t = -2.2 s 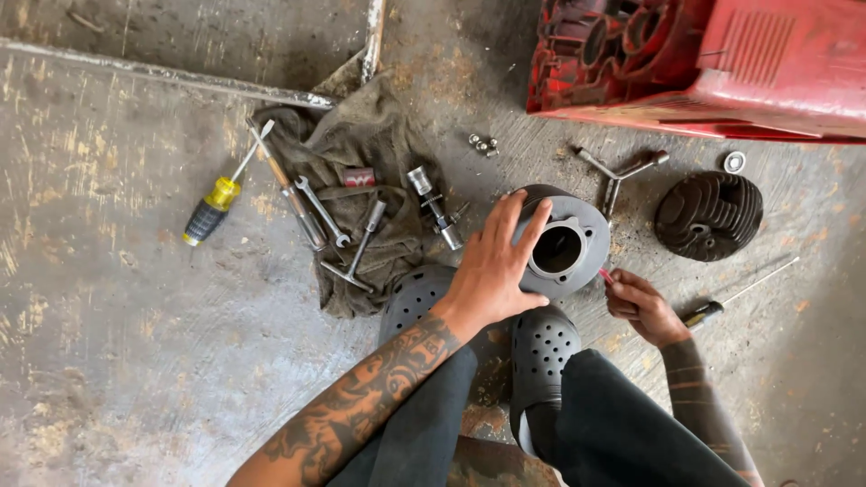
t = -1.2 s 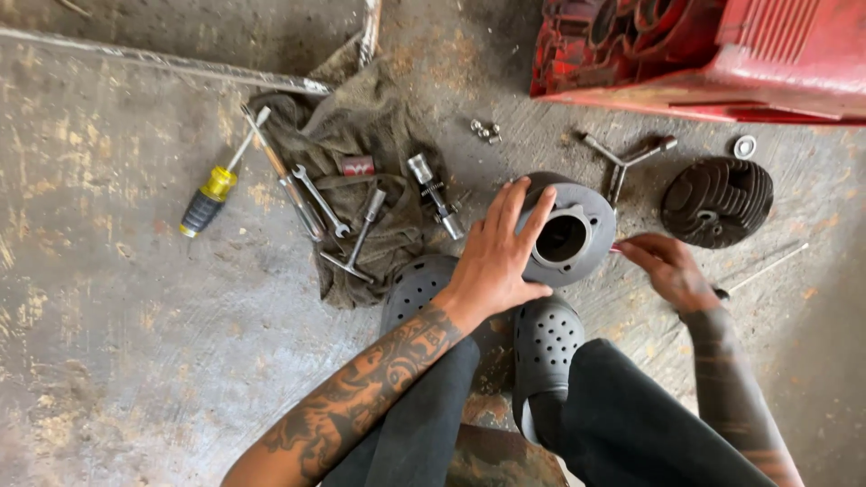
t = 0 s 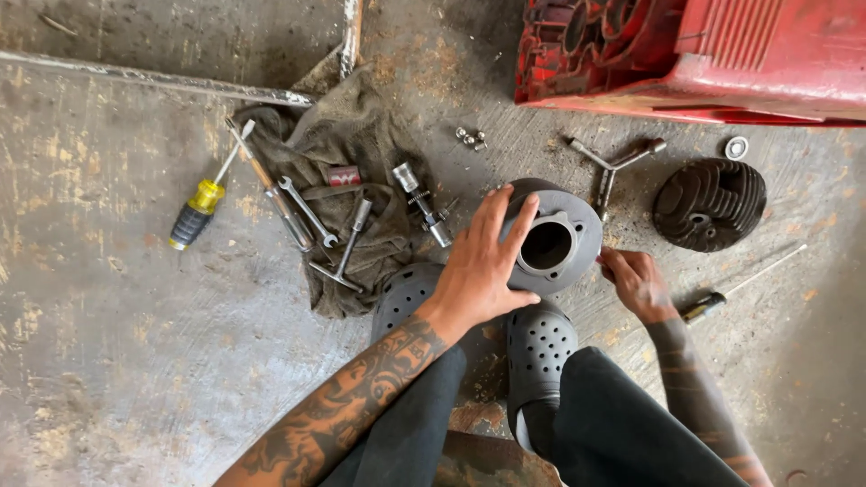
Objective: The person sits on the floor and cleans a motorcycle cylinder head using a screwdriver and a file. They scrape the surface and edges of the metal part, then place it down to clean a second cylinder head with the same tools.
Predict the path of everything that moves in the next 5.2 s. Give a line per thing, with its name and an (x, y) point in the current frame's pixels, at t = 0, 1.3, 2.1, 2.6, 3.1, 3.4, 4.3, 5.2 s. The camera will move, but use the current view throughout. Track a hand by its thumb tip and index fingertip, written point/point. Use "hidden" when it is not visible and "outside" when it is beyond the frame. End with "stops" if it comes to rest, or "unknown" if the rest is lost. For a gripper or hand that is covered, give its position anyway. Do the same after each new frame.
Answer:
right hand: (597, 248)/(598, 277) (602, 278)/(610, 267) (585, 267)/(594, 264) (613, 279)/(618, 276) (622, 259)/(612, 251) (612, 258)/(603, 250) (599, 250)/(605, 276) (603, 287)/(592, 269)

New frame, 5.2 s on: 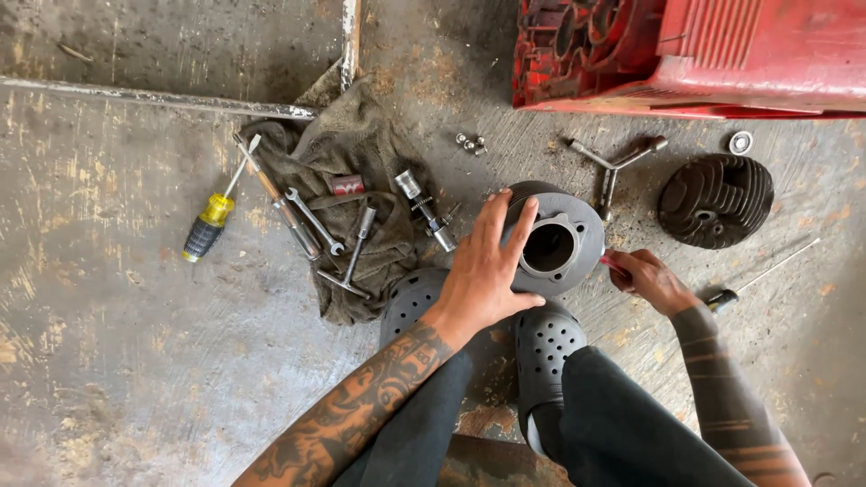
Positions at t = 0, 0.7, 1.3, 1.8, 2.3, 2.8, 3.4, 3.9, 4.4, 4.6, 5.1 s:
pink-handled toothbrush: (606, 260) (613, 253) (614, 255) (615, 252) (608, 266) (641, 286) (646, 292) (650, 289) (646, 274) (621, 262) (610, 253)
left hand: (531, 300)/(533, 198) (539, 298)/(536, 201) (535, 300)/(538, 199) (533, 300)/(534, 197) (531, 303)/(534, 200) (553, 282)/(559, 260) (595, 282)/(565, 238) (602, 282)/(565, 230) (532, 243)/(528, 189) (534, 269)/(516, 185) (536, 263)/(521, 179)
right hand: (615, 282)/(603, 264) (610, 261)/(609, 257) (616, 259)/(622, 255) (616, 256)/(620, 255) (610, 272)/(612, 269) (660, 301)/(662, 301) (664, 307)/(667, 305) (668, 304)/(669, 303) (668, 281)/(669, 282) (632, 268)/(636, 267) (606, 258)/(615, 254)

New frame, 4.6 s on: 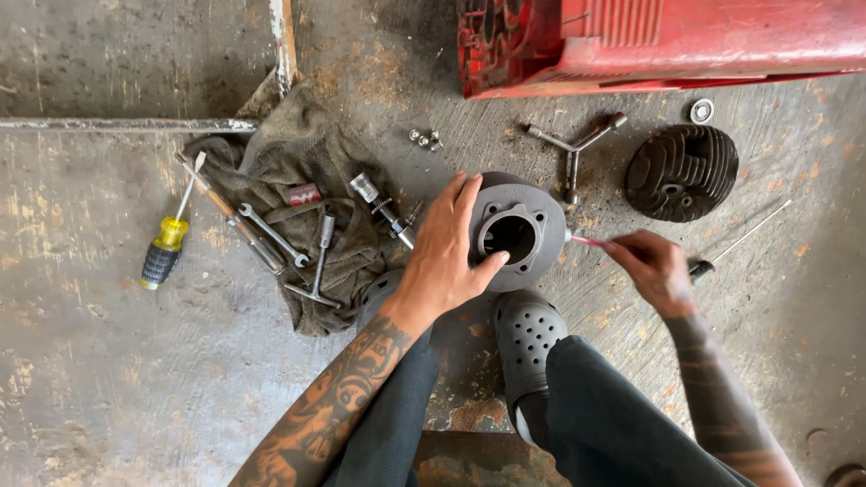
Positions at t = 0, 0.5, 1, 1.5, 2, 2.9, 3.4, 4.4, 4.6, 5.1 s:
grey finned engine cylinder barrel: (509, 233) (510, 227) (514, 232) (527, 175) stops
pink-handled toothbrush: (594, 242) (583, 234) (592, 244) outside outside (654, 219) (570, 212) (573, 191) (593, 183) (589, 186)
left hand: (501, 255)/(476, 172) (504, 249)/(481, 166) (509, 252)/(482, 170) (504, 264)/(444, 162) unknown
right hand: (604, 247)/(609, 246) (578, 239)/(587, 235) (598, 253)/(608, 253) outside outside (681, 262)/(672, 240) (601, 227)/(600, 222) (607, 207)/(610, 200) (631, 198)/(635, 194) (630, 198)/(627, 193)

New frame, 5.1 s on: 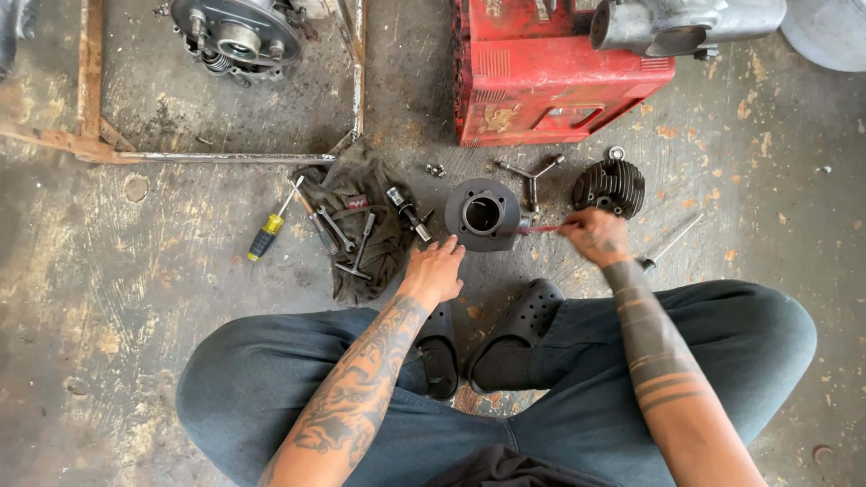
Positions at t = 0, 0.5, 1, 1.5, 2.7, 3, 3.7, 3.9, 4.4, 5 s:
pink-handled toothbrush: (537, 229) (531, 235) (523, 242) (525, 236) (549, 227) (528, 227) (533, 210) (539, 209) (526, 203) (533, 212)
left hand: (458, 284)/(460, 248) (459, 283)/(461, 248) (458, 283)/(459, 248) (457, 284)/(459, 249) (490, 261)/(476, 196) (497, 256)/(480, 207) (493, 261)/(488, 217) (489, 264)/(487, 220) (487, 267)/(482, 221) (491, 263)/(475, 222)
right hand: (564, 230)/(565, 230) (554, 237)/(554, 236) (546, 239)/(549, 241) (544, 234)/(554, 239) (562, 263)/(565, 235) (539, 263)/(530, 234) (552, 229)/(534, 215) (565, 231)/(538, 217) (543, 219)/(527, 210) (553, 229)/(541, 220)

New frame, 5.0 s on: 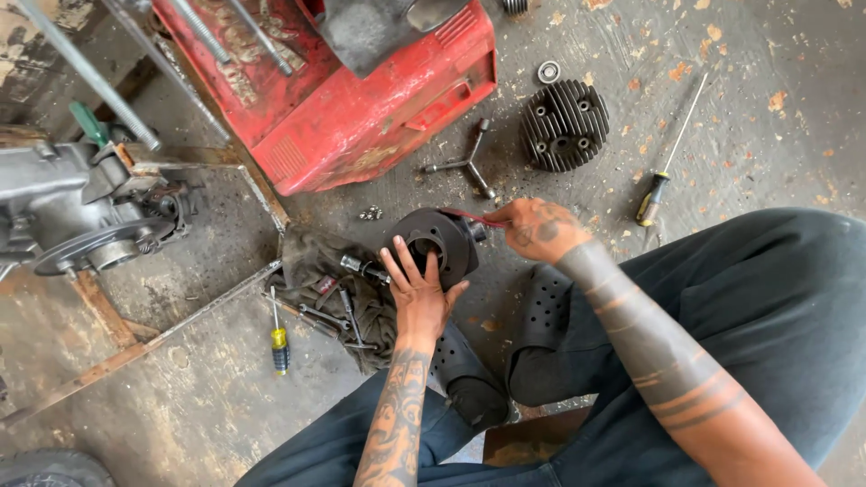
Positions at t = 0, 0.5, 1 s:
pink-handled toothbrush: (474, 219) (496, 246) (469, 236)
left hand: (469, 283)/(430, 250) (464, 277)/(430, 252) (463, 277)/(413, 212)
right hand: (502, 228)/(489, 219) (521, 275)/(493, 241) (501, 279)/(472, 238)

